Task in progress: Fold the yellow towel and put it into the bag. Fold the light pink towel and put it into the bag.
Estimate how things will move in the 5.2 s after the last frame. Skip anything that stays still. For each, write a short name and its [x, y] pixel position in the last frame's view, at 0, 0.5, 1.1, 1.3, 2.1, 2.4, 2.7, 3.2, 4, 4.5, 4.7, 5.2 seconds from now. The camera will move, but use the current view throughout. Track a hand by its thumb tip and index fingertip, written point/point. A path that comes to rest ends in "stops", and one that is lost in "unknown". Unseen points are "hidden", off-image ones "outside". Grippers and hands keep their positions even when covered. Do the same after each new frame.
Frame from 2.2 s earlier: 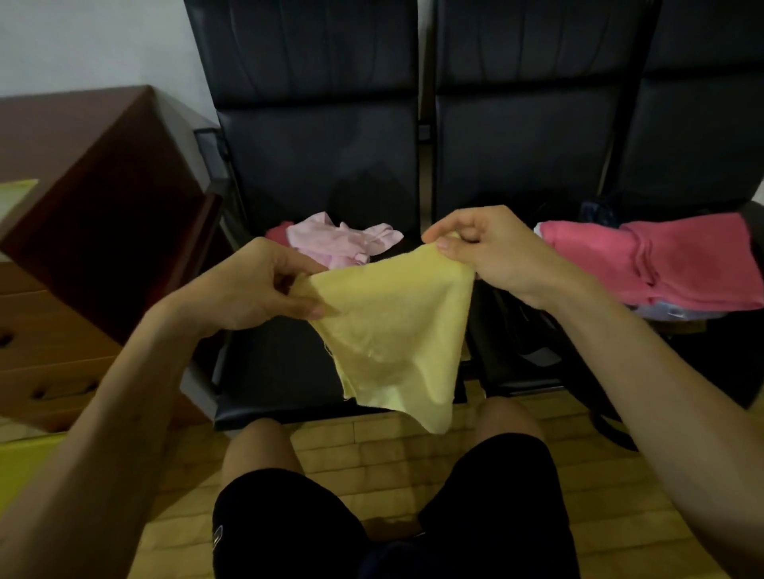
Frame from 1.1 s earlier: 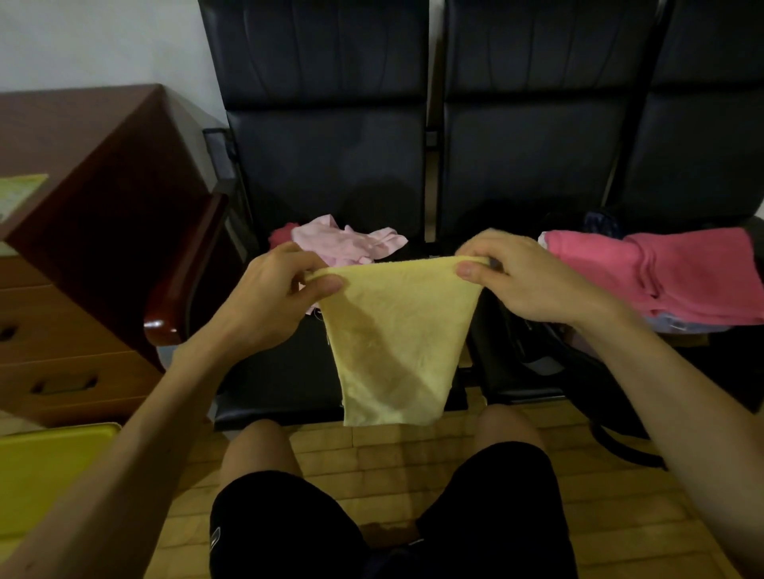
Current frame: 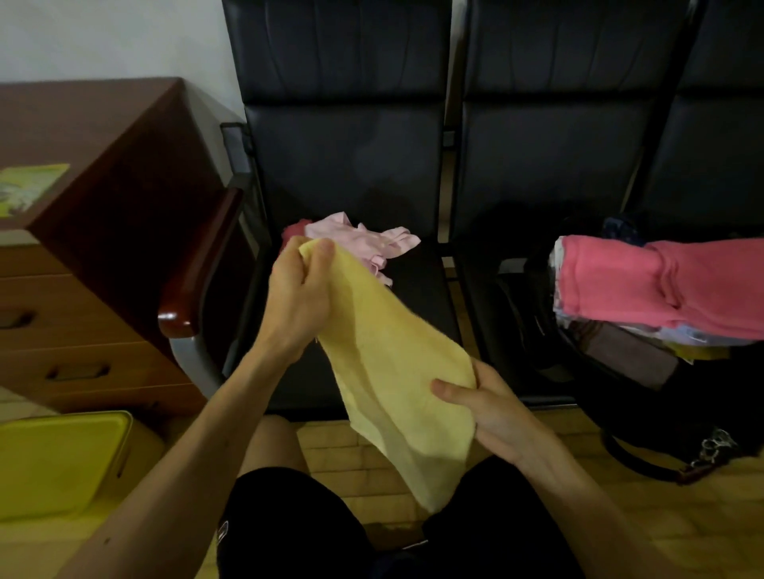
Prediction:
yellow towel: [396, 372] [412, 402] [406, 409] [415, 381] [389, 286] [409, 285] [431, 298] [459, 291] [612, 306] [613, 282] [615, 278] [622, 274]
left hand: [325, 238]/[342, 251] [333, 302]/[386, 322] [372, 351]/[370, 359] [379, 349]/[370, 351] [339, 247]/[329, 192] [365, 246]/[356, 213] [394, 261]/[385, 234] [459, 201]/[458, 185] [609, 278]/[588, 260] [600, 259]/[571, 238] [578, 248]/[558, 229] [372, 272]/[368, 274]
right hand: [426, 390]/[426, 358] [448, 353]/[422, 321] [435, 375]/[445, 344] [449, 353]/[460, 317] [438, 254]/[435, 217] [470, 247]/[471, 246] [503, 256]/[504, 262] [521, 310]/[512, 277] [665, 281]/[659, 270] [657, 263]/[673, 254] [657, 251]/[684, 240] [409, 284]/[410, 282]

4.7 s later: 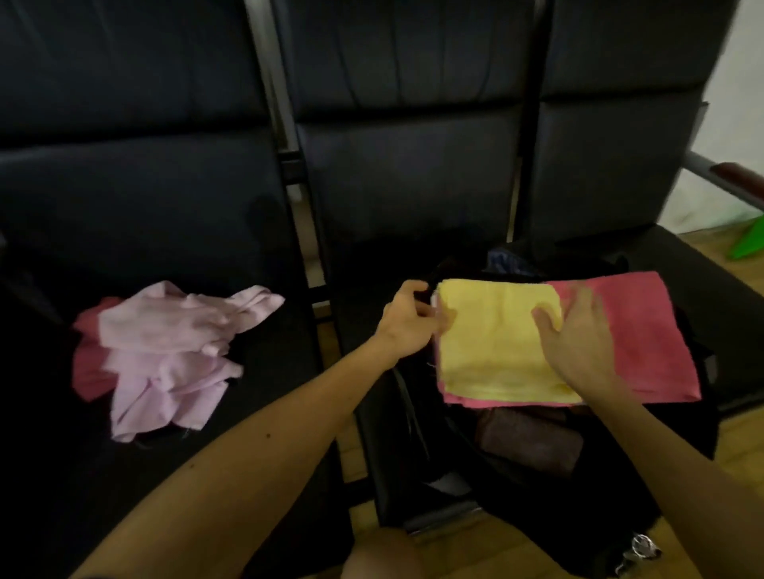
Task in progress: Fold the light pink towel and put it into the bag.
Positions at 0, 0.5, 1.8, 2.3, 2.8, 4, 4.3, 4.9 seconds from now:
light pink towel: [167, 356] [167, 356] [142, 330] [102, 439] [5, 483] [162, 534] [175, 563] [206, 539]
left hand: [449, 317]/[426, 287] [171, 395]/[163, 400] outside unknown
right hand: [540, 312]/[568, 293] [226, 407]/[228, 403] outside unknown

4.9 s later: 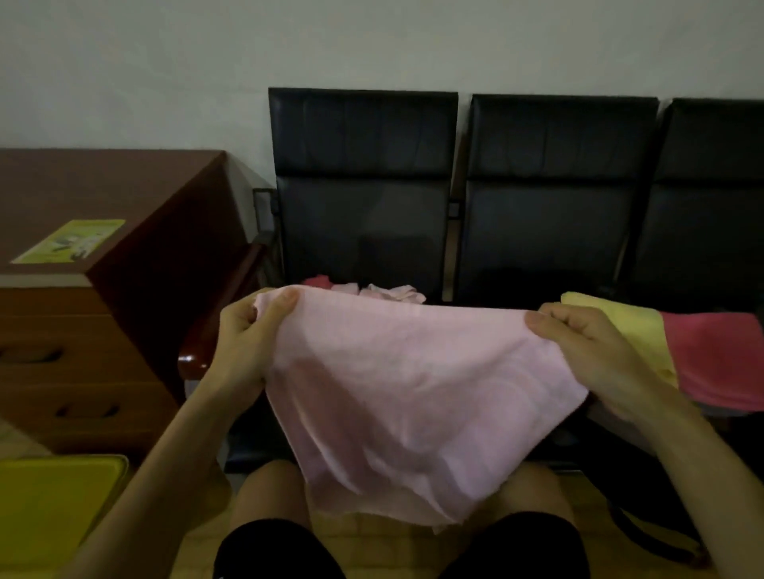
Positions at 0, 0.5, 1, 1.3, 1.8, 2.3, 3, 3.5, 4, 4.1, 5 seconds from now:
light pink towel: [412, 400] [392, 420] [386, 423] [392, 447] [394, 459] [394, 422] [407, 402] [422, 392] [402, 413] [422, 429] [422, 418]
left hand: [290, 289]/[308, 293] [286, 329]/[301, 334] [349, 360]/[361, 361] [402, 387]/[413, 378] [418, 408]/[418, 384] [394, 352]/[405, 374] [339, 326]/[348, 355] [410, 303]/[447, 321] [317, 293]/[332, 302] [332, 335]/[351, 340] [396, 400]/[418, 399]
right hand: [525, 316]/[537, 348] [487, 347]/[489, 376] [435, 371]/[433, 397] [416, 373]/[400, 387] [407, 380]/[395, 387] [409, 425]/[424, 386] [446, 350]/[442, 381] [410, 445]/[420, 427] [436, 398]/[416, 407] [456, 365]/[419, 371] [482, 338]/[432, 345]

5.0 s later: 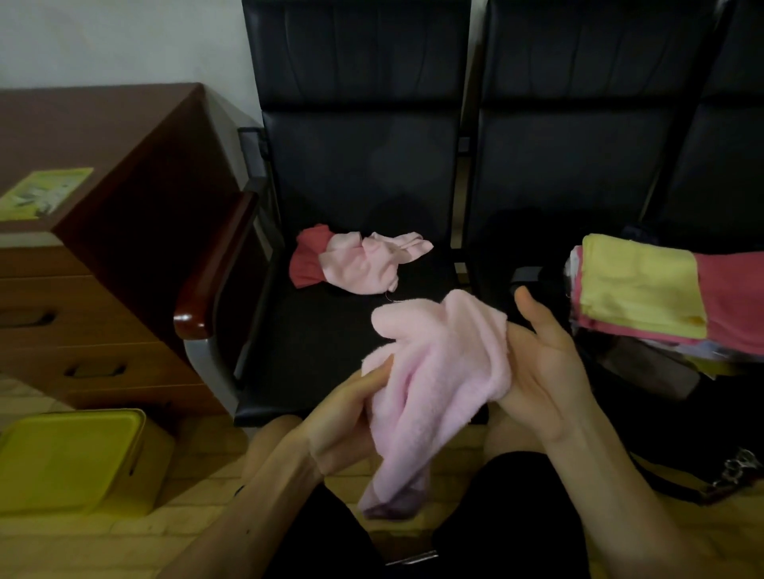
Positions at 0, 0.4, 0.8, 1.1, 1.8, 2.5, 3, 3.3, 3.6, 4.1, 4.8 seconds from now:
light pink towel: [430, 382] [405, 406] [406, 388] [409, 326] [406, 288] [414, 302] [399, 357] [409, 373] [419, 402] [424, 414] [424, 301]
left hand: [401, 362]/[426, 360] [382, 322]/[399, 328] [368, 313]/[376, 331] [352, 264]/[361, 277] [342, 208]/[341, 194] [367, 213]/[371, 197] [394, 220]/[379, 217] [328, 266]/[325, 266] [337, 319]/[401, 337] [399, 365]/[399, 357] [362, 250]/[363, 215]
right hand: [501, 294]/[441, 302] [468, 359]/[416, 369] [469, 322]/[457, 322] [459, 260]/[450, 273] [495, 205]/[486, 209] [503, 244]/[514, 227] [411, 404]/[400, 393] [472, 354]/[427, 332] [482, 329]/[429, 325] [443, 364]/[455, 321] [475, 287]/[472, 250]

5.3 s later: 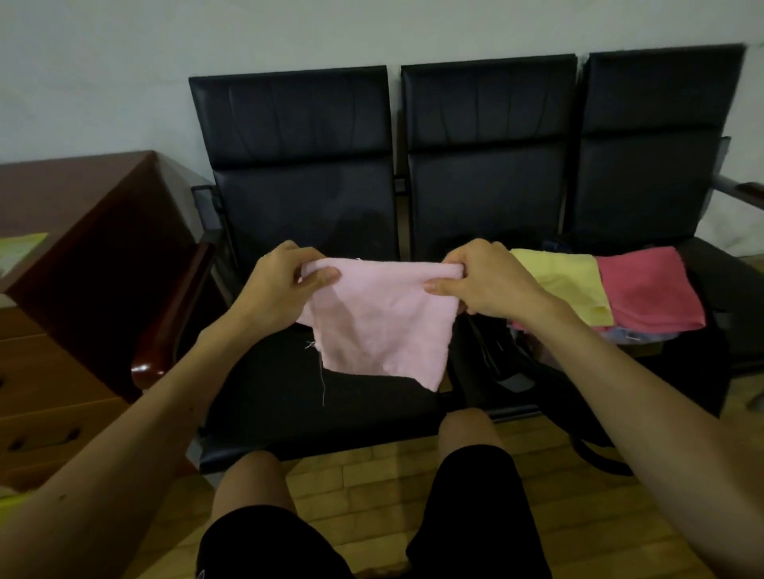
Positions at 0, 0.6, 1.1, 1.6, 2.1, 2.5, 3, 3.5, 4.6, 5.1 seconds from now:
light pink towel: [382, 320] [488, 334] [584, 305] [567, 268] [564, 285] stops
light pink towel: [328, 290] [328, 290] [328, 290] [328, 290] [328, 290] [328, 290] [320, 291] [351, 289] [396, 201] [378, 209]
left hand: [333, 269]/[333, 269] [476, 239]/[484, 252] [510, 287]/[555, 317] [540, 264]/[526, 247] [497, 260]/[485, 247] [353, 302]/[351, 303] [340, 318]/[338, 316] [335, 280]/[336, 287] outside/[347, 18] outside
right hand: [424, 283]/[442, 292] [523, 343]/[510, 319] [606, 277]/[584, 277] [593, 255]/[593, 258] [575, 256]/[581, 248] [374, 307]/[374, 302] [347, 315]/[351, 319] [359, 282]/[361, 287] outside outside

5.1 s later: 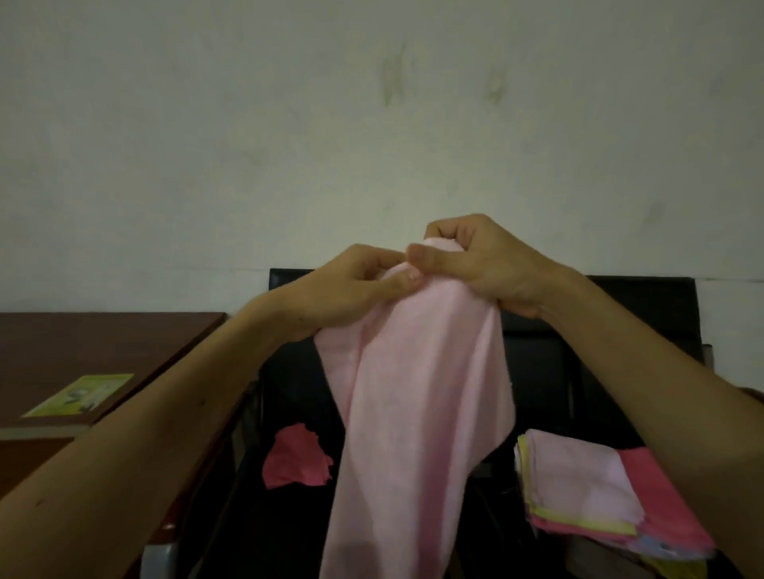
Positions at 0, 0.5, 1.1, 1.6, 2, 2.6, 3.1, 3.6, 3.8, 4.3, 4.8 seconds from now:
light pink towel: [415, 400] [391, 446] [406, 497] outside outside outside outside outside outside [362, 551] [379, 529]
left hand: [428, 269]/[429, 287] [366, 289]/[358, 323] [299, 392]/[299, 399] [277, 489]/[282, 492] [291, 509]/[295, 510] [366, 551]/[369, 551] outside/[387, 561] [360, 558]/[375, 550] [360, 531]/[377, 532] [323, 490]/[329, 502] [323, 464]/[337, 477]
right hand: [404, 249]/[423, 267] [467, 415]/[463, 404] [476, 386]/[503, 391] [456, 526]/[489, 531] [439, 538]/[454, 554] [379, 552]/[374, 574] [382, 555]/[371, 570] [385, 567]/[379, 578] [396, 560]/[403, 549] [394, 494]/[389, 483] [418, 458]/[405, 469]

